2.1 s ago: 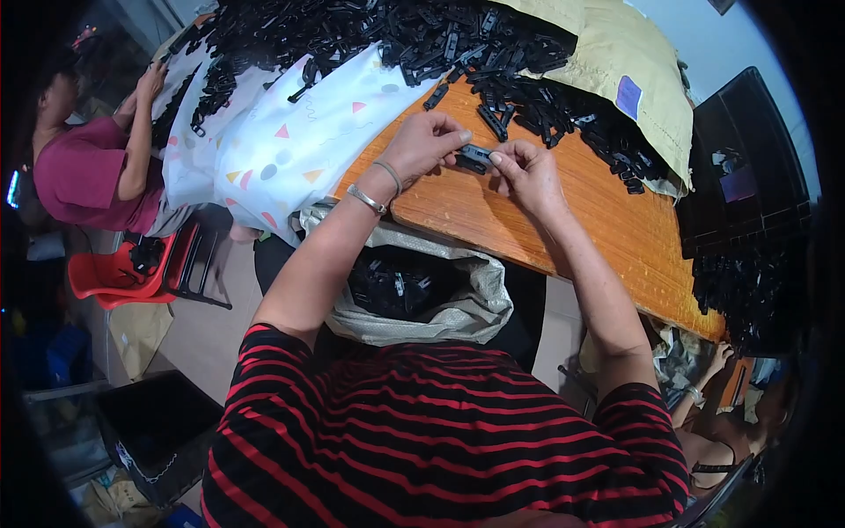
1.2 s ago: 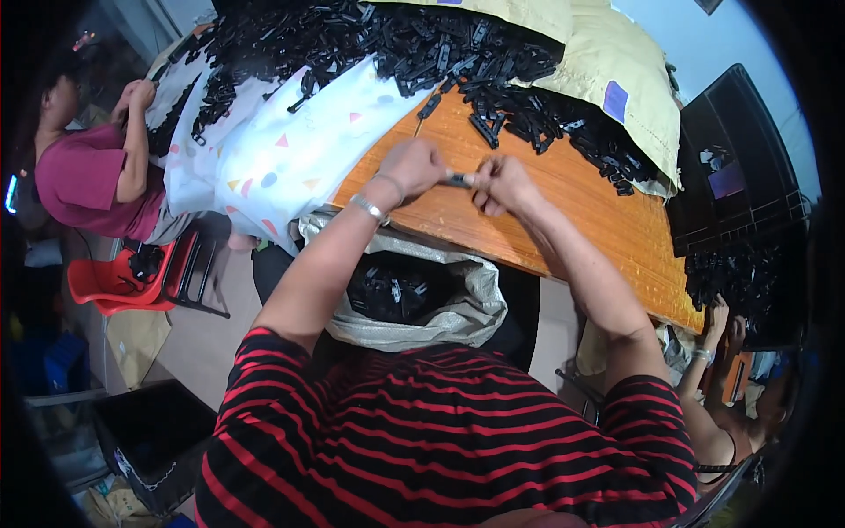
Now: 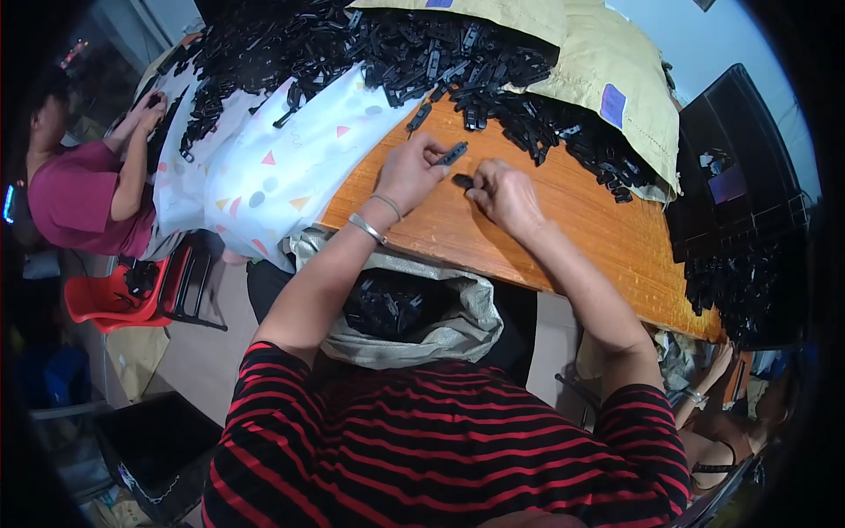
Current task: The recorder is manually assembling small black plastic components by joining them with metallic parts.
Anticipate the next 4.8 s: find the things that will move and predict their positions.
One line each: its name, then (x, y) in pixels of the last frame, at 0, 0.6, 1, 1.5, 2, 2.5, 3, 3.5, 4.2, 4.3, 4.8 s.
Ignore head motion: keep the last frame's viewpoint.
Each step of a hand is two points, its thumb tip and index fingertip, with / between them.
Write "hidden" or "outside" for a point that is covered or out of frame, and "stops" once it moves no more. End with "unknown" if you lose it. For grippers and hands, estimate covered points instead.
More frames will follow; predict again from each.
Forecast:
flat black plastic plate: (452, 154) (468, 185) (467, 187) (436, 272) hidden hidden hidden hidden hidden hidden hidden
flat black plastic plate: (419, 117) (419, 117) (419, 117) (419, 117) (423, 112) (458, 149) (468, 179) (468, 179) hidden hidden hidden
curved black plastic piece: hidden hidden hidden hidden (506, 143) (464, 184) (465, 185) (466, 185) hidden hidden hidden
left hand: (443, 168)/(441, 155) (461, 174)/(452, 170) (458, 176)/(446, 173) (439, 206)/(430, 202) (422, 121)/(416, 111) (450, 144)/(447, 143) (463, 167)/(453, 166) (458, 170)/(444, 168) (448, 129)/(457, 118) (453, 118)/(471, 109) (458, 132)/(463, 122)
right hand: (474, 189)/(487, 182) (478, 183)/(481, 189) (475, 184)/(483, 191) (451, 251)/(461, 257) (509, 155)/(515, 149) (485, 164)/(489, 151) (479, 176)/(486, 184) (475, 174)/(486, 181) (495, 174)/(502, 170) (508, 149)/(517, 141) (507, 142)/(516, 133)

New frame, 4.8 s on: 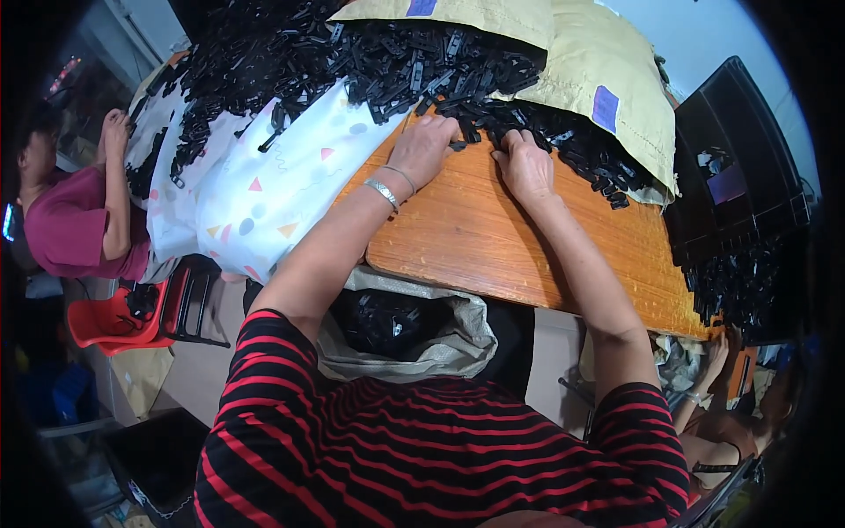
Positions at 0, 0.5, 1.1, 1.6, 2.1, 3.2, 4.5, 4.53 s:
curved black plastic piece: hidden (504, 162) (470, 186) (464, 191) (466, 192) (458, 196) (466, 212) (461, 221)
flat black plastic plate: hidden hidden hidden hidden (447, 119) (465, 181) (467, 206) (462, 217)
left hand: (447, 146)/(451, 136) (475, 163)/(468, 141) (447, 123)/(445, 113) (445, 113)/(454, 105) (446, 130)/(431, 112) (456, 178)/(452, 167) (454, 199)/(441, 199) (451, 209)/(440, 207)
right hand: (498, 153)/(507, 143) (507, 169)/(515, 158) (475, 199)/(479, 182) (469, 202)/(474, 187) (469, 203)/(474, 187) (478, 180)/(481, 185) (475, 200)/(482, 207) (471, 213)/(477, 220)

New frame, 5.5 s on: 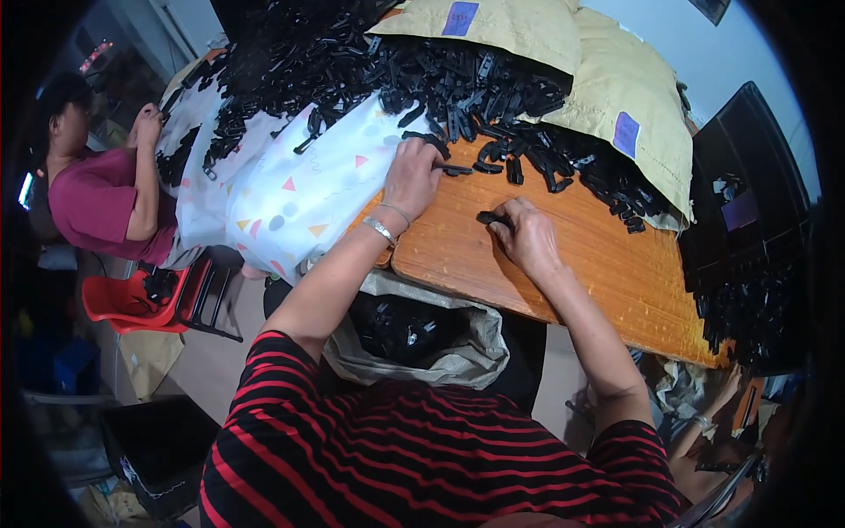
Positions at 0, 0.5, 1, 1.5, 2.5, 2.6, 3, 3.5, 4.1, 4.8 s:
curved black plastic piece: (492, 218) (475, 231) (476, 230) (475, 233) (472, 243) (471, 237) hidden hidden hidden hidden
flat black plastic plate: (452, 169) (471, 180) (481, 223) (478, 227) (473, 238) (472, 233) (432, 317) hidden hidden hidden
flat black plastic plate: hidden hidden (450, 169) (450, 169) (450, 169) (450, 169) (450, 169) (470, 171) (456, 177) (481, 205)
curved black plastic piece: hidden hidden hidden hidden hidden hidden hidden (513, 175) (480, 207) (473, 227)
left hand: (436, 169)/(435, 161) (449, 178)/(446, 171) (473, 214)/(468, 210) (470, 216)/(462, 214) (465, 227)/(452, 225) (462, 224)/(449, 222) (443, 243)/(435, 239) (454, 177)/(451, 169) (457, 189)/(450, 171) (481, 186)/(470, 195)
right hand: (494, 225)/(502, 215) (491, 191)/(496, 185) (488, 218)/(497, 227) (485, 220)/(495, 231) (479, 229)/(493, 237) (477, 226)/(492, 234) (458, 277)/(474, 286) (522, 175)/(521, 166) (490, 206)/(496, 208) (486, 206)/(486, 210)

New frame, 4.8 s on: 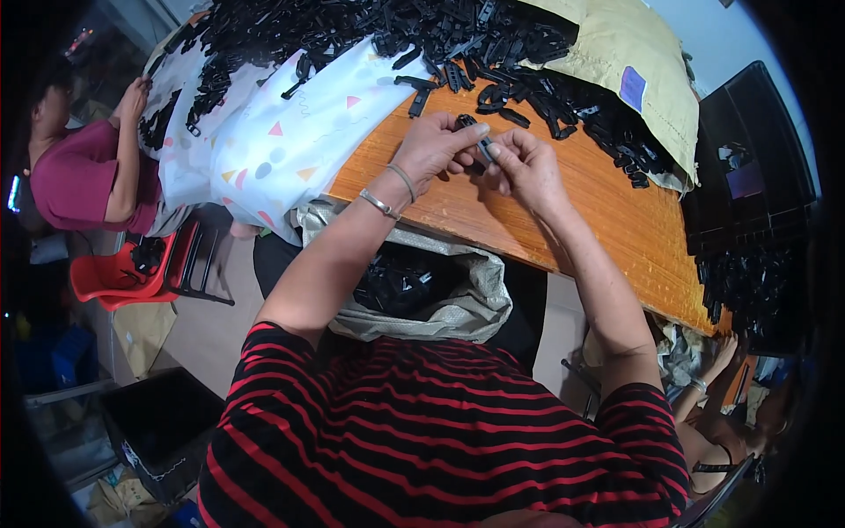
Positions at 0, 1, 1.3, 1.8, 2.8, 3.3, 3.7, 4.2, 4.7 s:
flat black plastic plate: (483, 145) (471, 164) (462, 200) hidden hidden hidden hidden hidden hidden
curved black plastic piece: (474, 169) (469, 170) (461, 204) hidden hidden hidden hidden hidden hidden
flat black plastic plate: (419, 102) (419, 102) (419, 102) (421, 98) (478, 116) (473, 155) (472, 160) hidden hidden
curved black plastic piece: (515, 117) (515, 117) (515, 117) (507, 127) (468, 162) (470, 165) (470, 167) hidden hidden
left hand: (484, 126)/(470, 136) (459, 151)/(446, 149) (454, 184)/(443, 179) (425, 106)/(415, 95) (469, 124)/(471, 120) (464, 145)/(458, 144) (461, 151)/(450, 149) (436, 178)/(430, 174) (415, 97)/(413, 91)
right hand: (488, 147)/(487, 152) (480, 160)/(492, 171) (476, 190)/(488, 199) (509, 139)/(517, 126) (487, 124)/(482, 131) (483, 154)/(492, 163) (479, 158)/(494, 167) (467, 195)/(486, 200) (489, 126)/(492, 117)

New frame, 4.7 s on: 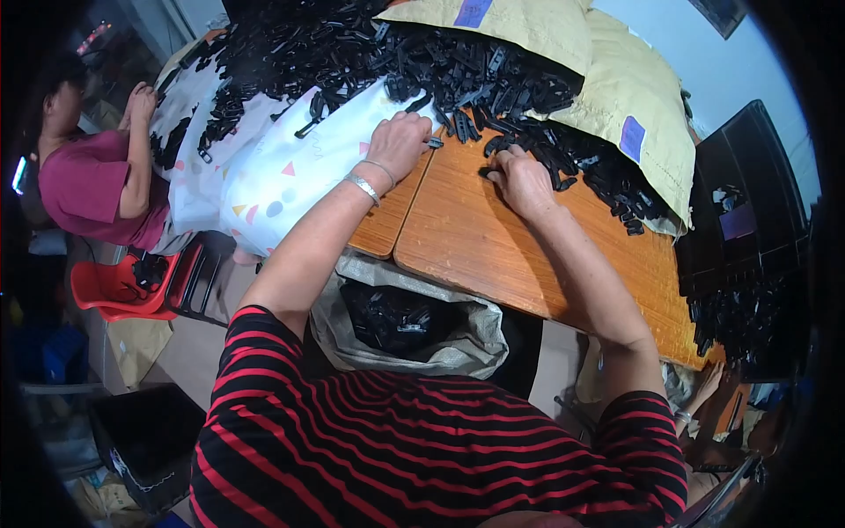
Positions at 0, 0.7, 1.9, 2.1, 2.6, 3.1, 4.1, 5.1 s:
flat black plastic plate: (430, 141) (489, 183) hidden hidden hidden hidden hidden hidden
curved black plastic piece: (490, 170) (484, 190) hidden hidden hidden hidden hidden hidden
flat black plastic plate: hidden hidden hidden hidden (442, 140) (457, 162) (482, 184) (473, 197)
curved black plastic piece: hidden hidden hidden hidden (501, 157) (473, 192) (469, 197) (470, 202)
left hand: (422, 142)/(421, 136) (482, 176)/(475, 172) (439, 152)/(442, 147) (438, 122)/(448, 115) (437, 147)/(434, 133) (454, 173)/(452, 156) (476, 167)/(465, 158) (462, 188)/(446, 187)
right hand: (492, 174)/(496, 165) (500, 176)/(502, 184) (477, 214)/(488, 219) (481, 150)/(497, 149) (502, 165)/(511, 152) (491, 195)/(497, 190) (496, 186)/(491, 191) (478, 195)/(490, 205)

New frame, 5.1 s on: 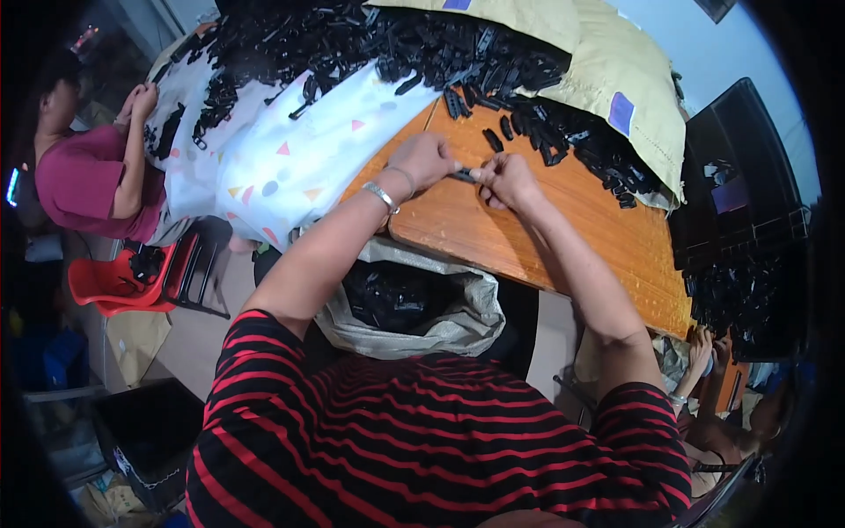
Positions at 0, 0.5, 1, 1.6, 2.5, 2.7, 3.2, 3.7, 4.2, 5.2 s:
curved black plastic piece: (492, 140) (492, 140) (481, 151) (465, 174) (463, 175) (466, 178) hidden hidden hidden hidden
flat black plastic plate: hidden hidden (455, 107) (473, 144) (466, 170) (469, 173) hidden hidden hidden hidden
curved black plastic piece: hidden hidden hidden (507, 126) (507, 126) (507, 126) (507, 126) (495, 130) (468, 167) (468, 170)
flat black plastic plate: hidden hidden hidden hidden hidden hidden hidden (458, 117) (463, 135) (470, 165)
left hand: (455, 164)/(439, 164) (438, 117)/(445, 109) (445, 112)/(449, 103) (471, 149)/(472, 123) (457, 159)/(444, 158) (458, 166)/(445, 164) (445, 116)/(450, 109) (448, 110)/(453, 105) (462, 141)/(465, 128) (461, 154)/(454, 153)
right hand: (471, 171)/(483, 181) (486, 177)/(488, 174) (486, 155)/(488, 148) (488, 140)/(484, 144) (474, 167)/(482, 176) (476, 171)/(486, 182) (480, 190)/(487, 188) (500, 138)/(507, 132) (486, 146)/(483, 151) (479, 160)/(486, 171)

